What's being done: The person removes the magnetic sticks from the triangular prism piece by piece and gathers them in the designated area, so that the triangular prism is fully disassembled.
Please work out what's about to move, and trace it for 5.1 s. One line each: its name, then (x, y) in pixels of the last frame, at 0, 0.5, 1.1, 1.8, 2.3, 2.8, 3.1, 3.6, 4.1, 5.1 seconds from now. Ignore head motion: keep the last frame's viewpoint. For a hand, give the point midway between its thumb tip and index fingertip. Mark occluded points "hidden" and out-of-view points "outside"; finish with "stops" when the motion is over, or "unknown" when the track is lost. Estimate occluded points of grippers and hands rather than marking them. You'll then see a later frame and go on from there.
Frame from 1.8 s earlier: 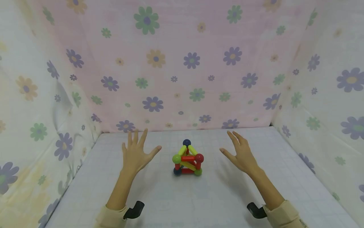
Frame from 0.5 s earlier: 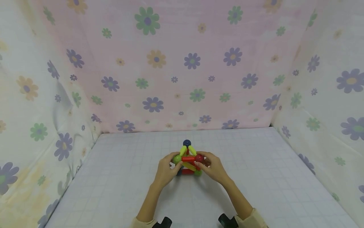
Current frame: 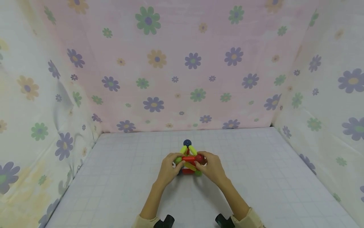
red magnetic ball: (200, 158) (200, 159) (200, 157) (200, 157) (202, 156) (203, 156) (205, 155) (209, 150) (210, 146) (207, 142)
right hand: (200, 159) (200, 159) (200, 159) (201, 158) (201, 157) (203, 157) (206, 155) (210, 150) (213, 145) (211, 141)

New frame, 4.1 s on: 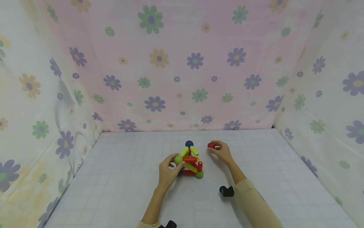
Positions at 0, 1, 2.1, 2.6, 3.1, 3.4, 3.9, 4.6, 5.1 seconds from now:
lime-yellow magnetic stick: (194, 151) (194, 151) (194, 151) (195, 150) (195, 151) (192, 152) (192, 152) (195, 149) (211, 144)
dark blue magnetic ball: (189, 144) (189, 144) (189, 144) (189, 144) (185, 148) (181, 151) stops
lime-yellow magnetic stick: (184, 152) (184, 152) (184, 152) (184, 152) (183, 157) (182, 162) stops
right hand: (214, 146) (212, 142) (200, 148) (197, 151) (199, 152) (196, 153) (196, 153) (199, 150) (216, 145)

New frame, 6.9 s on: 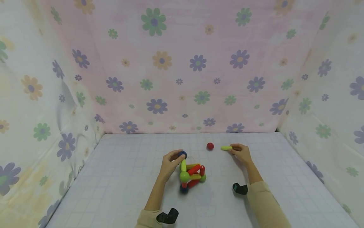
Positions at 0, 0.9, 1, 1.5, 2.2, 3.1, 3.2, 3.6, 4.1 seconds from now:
left hand: (187, 154) (187, 154) (187, 154) (188, 154) (188, 154) (188, 154) (187, 154) (186, 154) (183, 163)
right hand: (234, 148) (236, 148) (236, 148) (238, 148) (217, 159) (199, 169) stops

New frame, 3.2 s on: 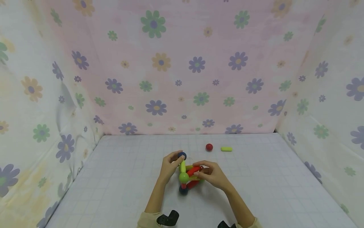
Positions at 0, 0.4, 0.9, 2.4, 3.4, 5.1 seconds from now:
red magnetic stick: (194, 170) (195, 172) (194, 172) (190, 170) (224, 156) (229, 153)
left hand: (187, 155) (185, 155) (182, 164) (184, 168) (184, 168) unknown
right hand: (198, 170) (198, 172) (198, 172) (194, 171) (229, 156) (236, 152)

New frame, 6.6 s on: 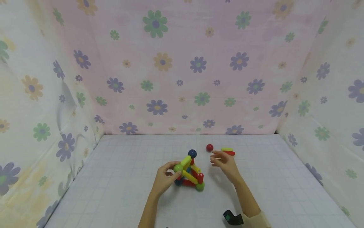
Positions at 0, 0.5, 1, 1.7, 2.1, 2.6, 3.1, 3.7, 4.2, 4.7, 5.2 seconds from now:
magnetic stick-and-ball prism: (189, 174) (190, 177) (188, 178) (187, 181) stops
dark blue magnetic ball: (192, 154) (197, 158) (198, 161) (198, 165) (198, 166) (198, 167) (198, 166) (199, 167) (198, 167) (202, 162) (212, 160)
right hand: (215, 156) (204, 157) (200, 162) (197, 167) (197, 168) (198, 167) (198, 166) (197, 168) (195, 169) (203, 163) (214, 159)

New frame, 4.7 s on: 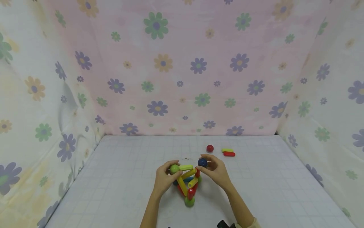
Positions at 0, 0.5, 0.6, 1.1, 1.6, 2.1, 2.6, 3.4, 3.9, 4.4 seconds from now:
dark blue magnetic ball: (202, 163) (212, 160) (213, 160) (212, 159) (211, 157) (209, 154) stops
right hand: (203, 163) (214, 160) (215, 160) (215, 159) (215, 158) (218, 158) (203, 158) (191, 168) (191, 169) (191, 172)

